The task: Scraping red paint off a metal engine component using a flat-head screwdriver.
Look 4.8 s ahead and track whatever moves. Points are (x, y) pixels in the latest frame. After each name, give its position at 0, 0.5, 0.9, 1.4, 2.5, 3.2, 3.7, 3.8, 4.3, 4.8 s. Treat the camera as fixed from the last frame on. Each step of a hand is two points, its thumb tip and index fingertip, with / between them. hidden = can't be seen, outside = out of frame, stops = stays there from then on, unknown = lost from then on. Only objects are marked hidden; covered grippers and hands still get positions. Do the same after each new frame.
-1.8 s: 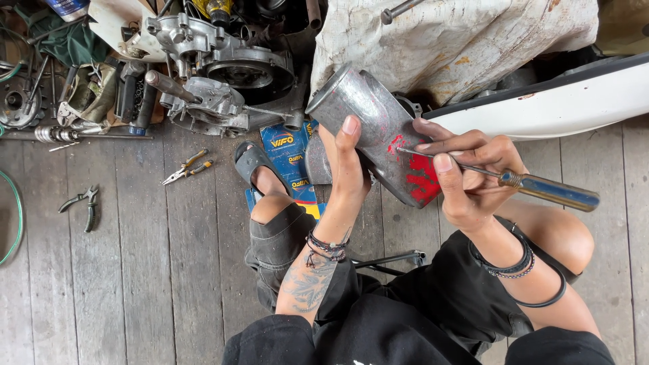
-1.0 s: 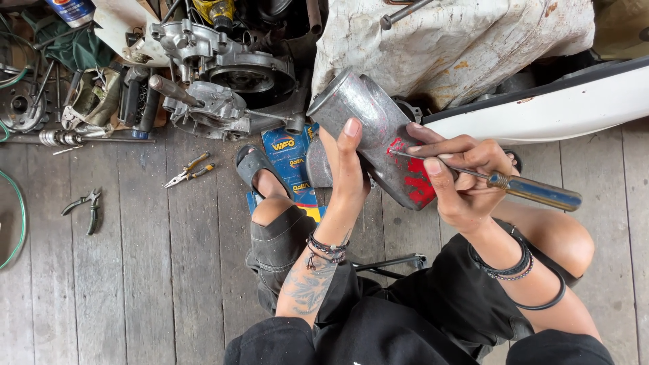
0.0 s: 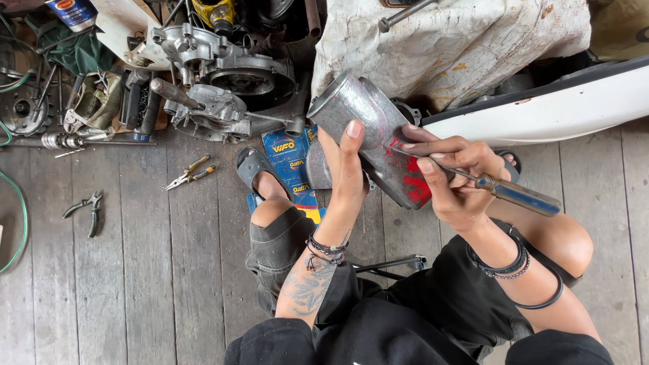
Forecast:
flat-head screwdriver with blue and amber handle: (475, 179) (480, 180) (474, 195) (484, 190) (484, 187) (482, 189) (465, 197) (475, 194) stops
right hand: (427, 159)/(448, 165) (426, 160)/(447, 167) (417, 168)/(433, 174) (425, 157)/(441, 168) (436, 154)/(451, 168) (428, 156)/(444, 171) (412, 167)/(427, 179) (418, 163)/(431, 176) (422, 159)/(435, 172) (418, 164)/(430, 175)

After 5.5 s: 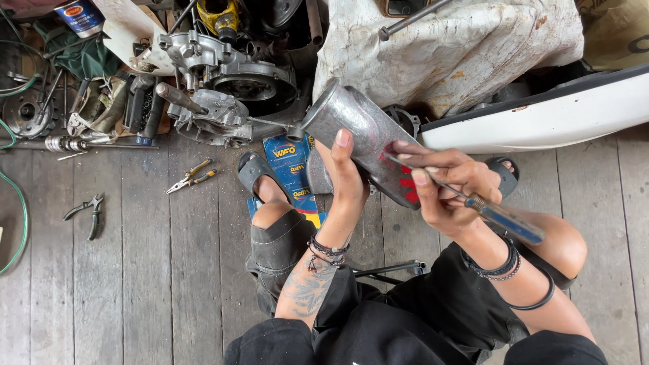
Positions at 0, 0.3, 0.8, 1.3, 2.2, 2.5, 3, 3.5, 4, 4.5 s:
flat-head screwdriver with blue and amber handle: (464, 198) (472, 191) (471, 197) (479, 199) (471, 189) (490, 189) (485, 187) (465, 190) (475, 186) (475, 189)
left hand: (347, 128)/(329, 109) (347, 118)/(326, 101) (343, 119)/(326, 104) (339, 121)/(324, 108) (347, 113)/(319, 103) (341, 114)/(320, 104) (341, 114)/(320, 106) (340, 106)/(316, 99) (336, 109)/(315, 104) (336, 109)/(314, 103)
right hand: (410, 166)/(419, 181) (420, 161)/(433, 172) (423, 166)/(439, 175) (423, 166)/(438, 176) (427, 162)/(441, 171) (434, 164)/(449, 177) (433, 161)/(449, 171) (418, 166)/(434, 177) stops

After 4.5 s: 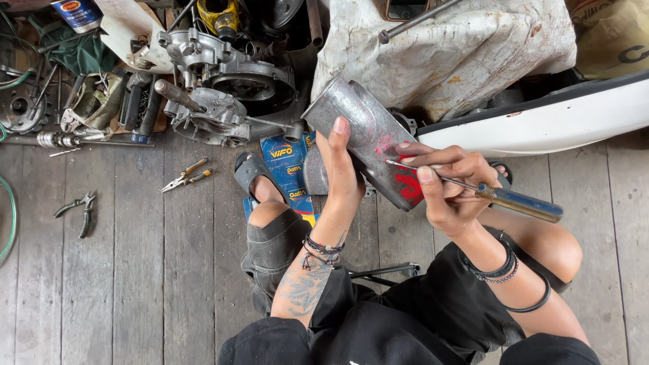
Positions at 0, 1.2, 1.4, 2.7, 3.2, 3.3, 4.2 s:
left hand: (338, 108)/(316, 103) (338, 111)/(319, 106) (339, 107)/(316, 103) (349, 109)/(316, 104) (352, 113)/(317, 106) stops
right hand: (420, 165)/(435, 178) (422, 165)/(436, 178) (421, 164)/(434, 176) (423, 158)/(436, 170) (432, 154)/(446, 167) (430, 158)/(444, 171) (418, 164)/(432, 176)

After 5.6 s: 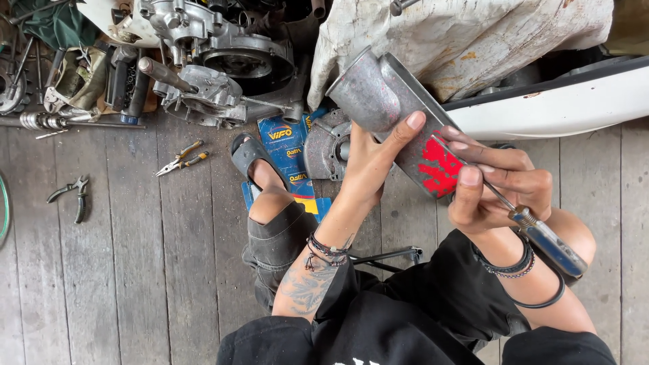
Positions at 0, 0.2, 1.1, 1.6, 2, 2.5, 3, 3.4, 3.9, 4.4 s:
grey metal engine cover with red paint: (402, 122) (405, 122) (406, 121) (406, 123) (408, 126) (410, 129) stops
flat-head screwdriver with blue and amber handle: (509, 206) (514, 208) (509, 222) (509, 226) (504, 219) (512, 223) (517, 222) (512, 225) stops
left hand: (417, 116)/(403, 96) (424, 125)/(399, 97) (389, 123)/(372, 91) (375, 137)/(345, 87) (396, 140)/(364, 83) (398, 146)/(362, 91) (398, 148)/(355, 89) (394, 149)/(345, 90) (397, 149)/(363, 91) (396, 148)/(366, 89)
right hand: (473, 170)/(495, 174) (478, 170)/(502, 174) (468, 187)/(486, 190) (469, 194)/(489, 195) (466, 181)/(483, 183) (471, 179)/(474, 190) (480, 182)/(496, 196) (474, 184)/(493, 200) stops

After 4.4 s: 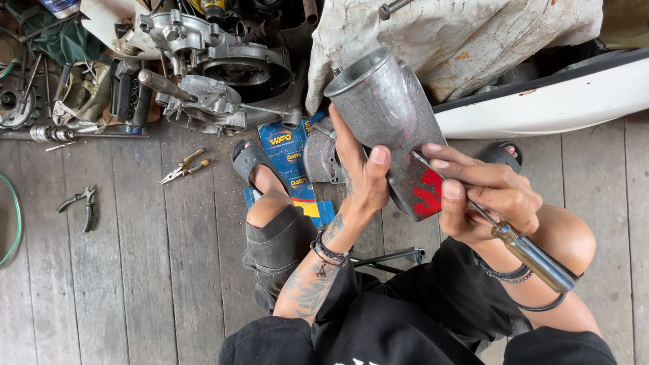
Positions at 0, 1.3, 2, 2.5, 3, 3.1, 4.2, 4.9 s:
grey metal engine cover with red paint: (393, 133) (392, 133) (393, 130) (387, 129) (382, 129) (384, 129) (369, 132) (370, 120)
flat-head screwdriver with blue and amber handle: (493, 223) (483, 224) (488, 227) (496, 223) (473, 229) (485, 224) (558, 177) (461, 184)
left hand: (378, 148)/(352, 92) (381, 148)/(347, 94) (379, 146)/(344, 93) (369, 148)/(321, 94) (365, 148)/(318, 98) (367, 150)/(317, 109) (339, 144)/(318, 96) (340, 129)/(325, 87)
right hand: (457, 185)/(475, 198) (441, 185)/(465, 201) (447, 184)/(472, 202) (456, 181)/(480, 199) (441, 188)/(466, 210) (452, 183)/(472, 203) (532, 140)/(545, 145) (462, 166)/(440, 170)

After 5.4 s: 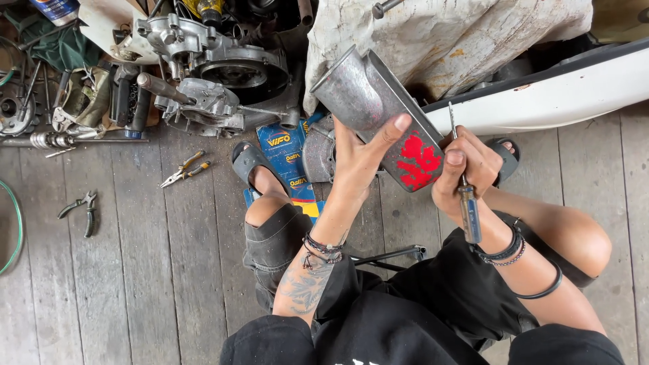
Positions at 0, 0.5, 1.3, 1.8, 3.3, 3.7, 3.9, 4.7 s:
grey metal engine cover with red paint: (383, 120) (429, 118) (519, 141) (535, 154) (520, 234) (532, 174) (498, 154) (528, 128)
flat-head screwdriver with blue and amber handle: (462, 176) (530, 165) (614, 179) (640, 188) outside outside (591, 285) (556, 265)
left hand: (409, 119)/(359, 78) (425, 167)/(397, 111) (497, 162)/(484, 68) (452, 198)/(499, 141) (501, 234)/(504, 190) (516, 201)/(497, 137) (488, 176)/(454, 131) (510, 168)/(479, 83)
right hand: (459, 154)/(449, 170) (528, 133)/(505, 152) (629, 125)/(596, 170) (646, 135)/(625, 181) (639, 193)/(606, 194) outside/(637, 240) (575, 253)/(566, 231) (524, 220)/(562, 236)

